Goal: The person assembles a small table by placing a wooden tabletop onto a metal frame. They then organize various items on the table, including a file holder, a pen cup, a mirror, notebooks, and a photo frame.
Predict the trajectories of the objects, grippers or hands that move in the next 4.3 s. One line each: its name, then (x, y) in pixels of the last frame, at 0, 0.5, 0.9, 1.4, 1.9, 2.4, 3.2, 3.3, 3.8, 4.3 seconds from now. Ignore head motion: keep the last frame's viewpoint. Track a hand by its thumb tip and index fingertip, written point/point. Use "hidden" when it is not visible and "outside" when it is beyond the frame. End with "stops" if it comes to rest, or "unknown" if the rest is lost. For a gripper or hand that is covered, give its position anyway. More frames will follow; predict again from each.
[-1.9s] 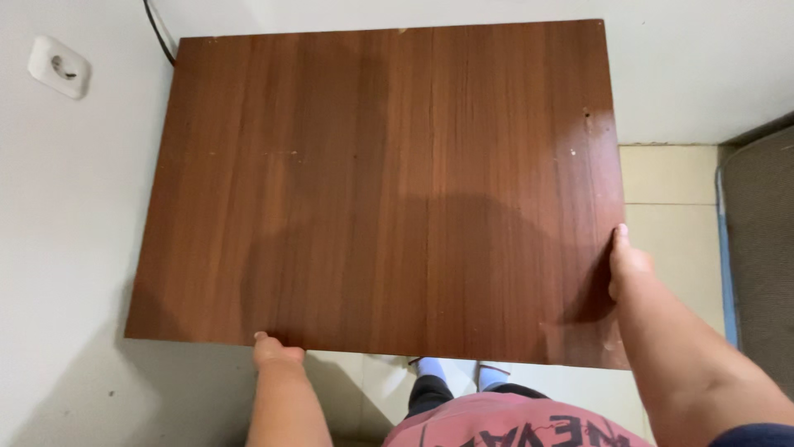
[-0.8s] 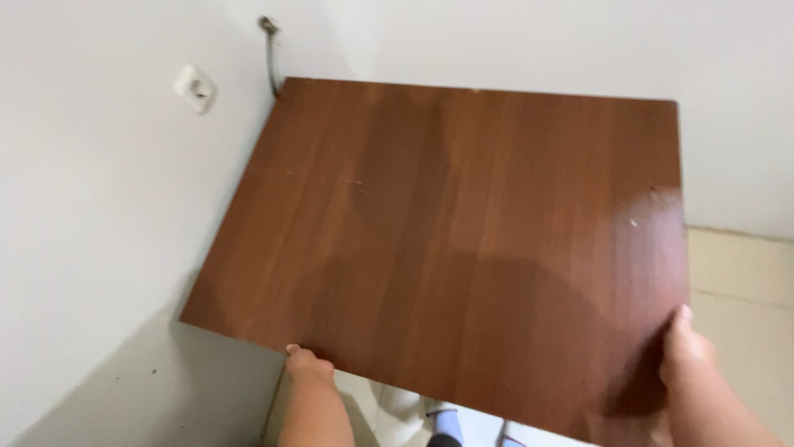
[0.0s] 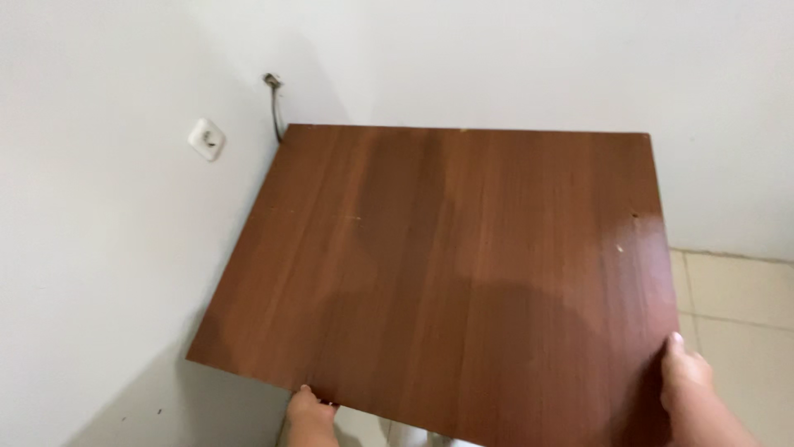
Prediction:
brown wooden table: (449, 271) (447, 278) (448, 272) (459, 271) (439, 275) (415, 283) (435, 302) (433, 298) (407, 323) (440, 342)
left hand: (300, 389)/(308, 390) (301, 399)/(305, 407) (299, 398)/(301, 403) (302, 393)/(301, 396) (310, 404)/(291, 418) (339, 407)/(329, 419) (332, 416)/(325, 420) (333, 419)/(314, 425) outside/(305, 439) outside
right hand: (673, 332)/(677, 358) (663, 337)/(667, 360) (667, 342)/(670, 364) (683, 351)/(682, 375) (664, 341)/(686, 344) (622, 379)/(636, 377) (626, 406)/(639, 413) (621, 404)/(638, 409) (586, 417)/(597, 387) outside/(572, 431)

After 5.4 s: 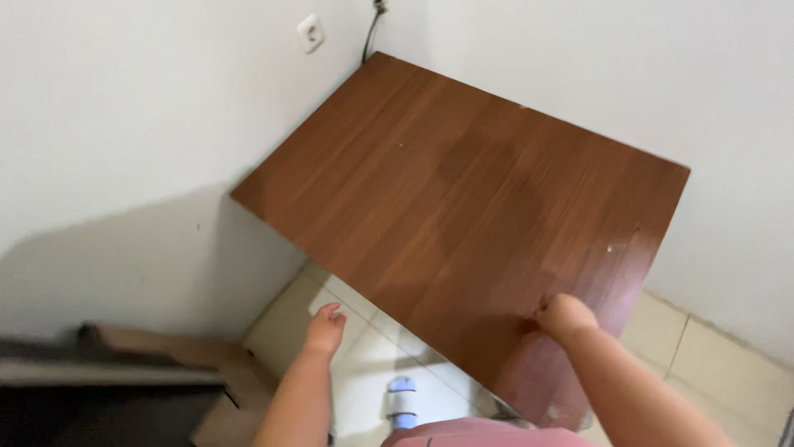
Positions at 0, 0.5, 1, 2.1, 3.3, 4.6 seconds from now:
left hand: (345, 311)/(339, 299) outside/(302, 435) outside outside outside outside
right hand: (537, 312)/(541, 307) (476, 329)/(477, 322) outside outside outside outside

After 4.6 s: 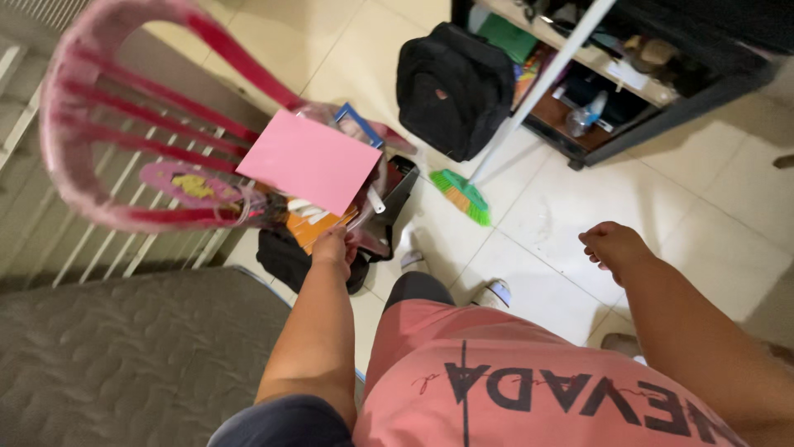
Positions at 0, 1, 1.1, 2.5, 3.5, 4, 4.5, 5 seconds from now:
black slotted file holder: (391, 205) (391, 205) (391, 205) (423, 200) (783, 258) outside hidden hidden
left hand: (342, 227)/(344, 228) (349, 181)/(352, 182) (348, 183)/(352, 183) (389, 164)/(392, 162) (674, 218)/(666, 216) outside outside outside
right hand: (580, 239)/(583, 244) (423, 220)/(422, 221) (413, 220)/(413, 221) (442, 219)/(442, 218) (793, 235)/(787, 222) outside outside outside

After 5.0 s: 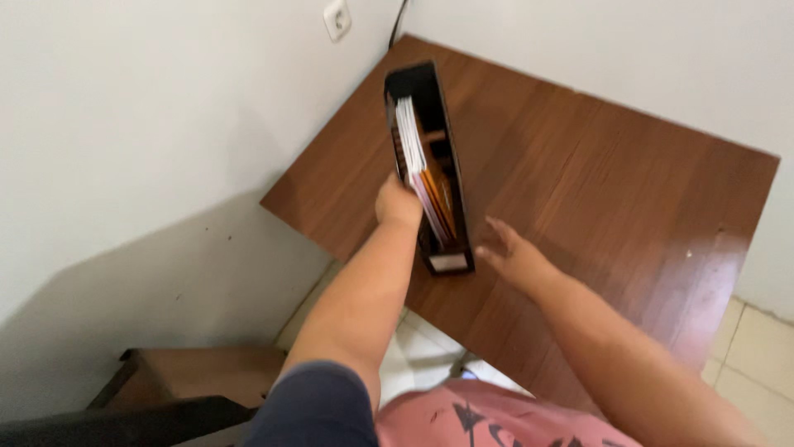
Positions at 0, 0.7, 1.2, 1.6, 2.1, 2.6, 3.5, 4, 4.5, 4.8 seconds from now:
black slotted file holder: (428, 171) (451, 132) stops
red plaid notebook: hidden (459, 133) (476, 126) (469, 131) (466, 140) (457, 129) (464, 133) stops
left hand: (411, 177)/(405, 183) (440, 144)/(426, 130) (480, 170)/(473, 158) (461, 161)/(457, 159) (415, 125)/(413, 119) (426, 149)/(422, 142) (476, 174)/(464, 138) (470, 174)/(461, 142) (481, 178)/(480, 138) (482, 175)/(482, 145)
right hand: (479, 256)/(489, 221) (487, 181)/(494, 148) (495, 172)/(508, 145) (511, 171)/(527, 145) (539, 162)/(551, 138) (515, 171)/(519, 160) (497, 178)/(491, 161) (489, 172)/(495, 160) (487, 175)/(493, 162) (487, 170)/(492, 151)

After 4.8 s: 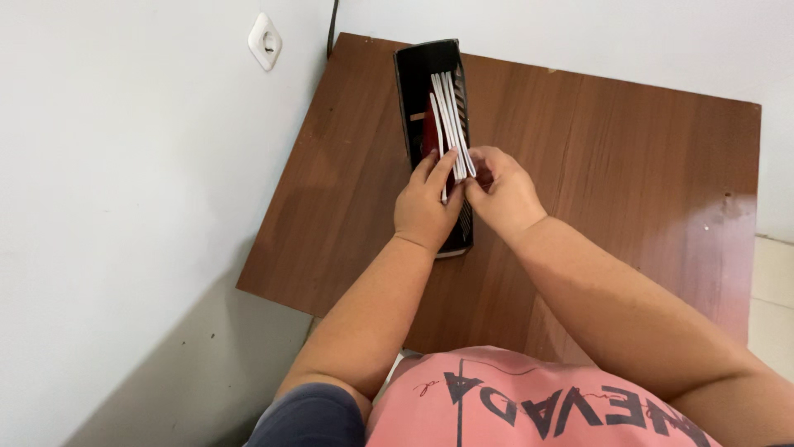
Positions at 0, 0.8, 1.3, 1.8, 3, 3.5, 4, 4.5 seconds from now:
red plaid notebook: (434, 137) (436, 128) (427, 129) (367, 128) (575, 213) (564, 235) (563, 242) (457, 179)
pair of red plaid notebooks: (448, 134) (443, 122) (430, 123) (392, 170) (568, 254) (560, 244) (555, 254) (448, 188)
left hand: (462, 187)/(454, 151) (459, 169)/(435, 149) (436, 156)/(430, 144) (364, 164)/(352, 151) (520, 236)/(517, 207) (512, 232)/(511, 204) (495, 241)/(502, 224) (417, 188)/(399, 158)
right hand: (467, 180)/(469, 155) (474, 164)/(476, 137) (473, 162)/(474, 133) (475, 168)/(486, 112) (592, 256)/(593, 236) (574, 268)/(581, 245) (576, 270)/(571, 237) (461, 220)/(462, 213)

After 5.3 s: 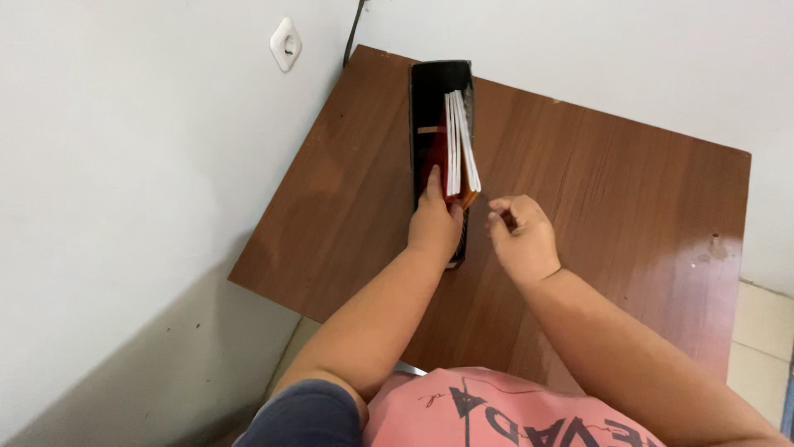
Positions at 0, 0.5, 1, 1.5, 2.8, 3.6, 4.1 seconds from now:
black slotted file holder: (442, 161) (456, 169) (472, 164) (441, 125) (435, 121) (390, 136) (324, 174)
red plaid notebook: (453, 151) (474, 167) stops
pair of red plaid notebooks: (444, 154) (465, 170) stops
left hand: (457, 202)/(431, 168) (448, 237)/(425, 212) (465, 255)/(418, 220) (435, 203)/(397, 179) (423, 196)/(384, 166) (392, 217)/(337, 215) (406, 343)/(352, 332)
right hand: (491, 217)/(491, 206) (476, 253)/(491, 218) (489, 278)/(486, 240) (538, 296)/(540, 274) (538, 310)/(538, 295) (563, 320)/(563, 306) (692, 420)/(679, 406)

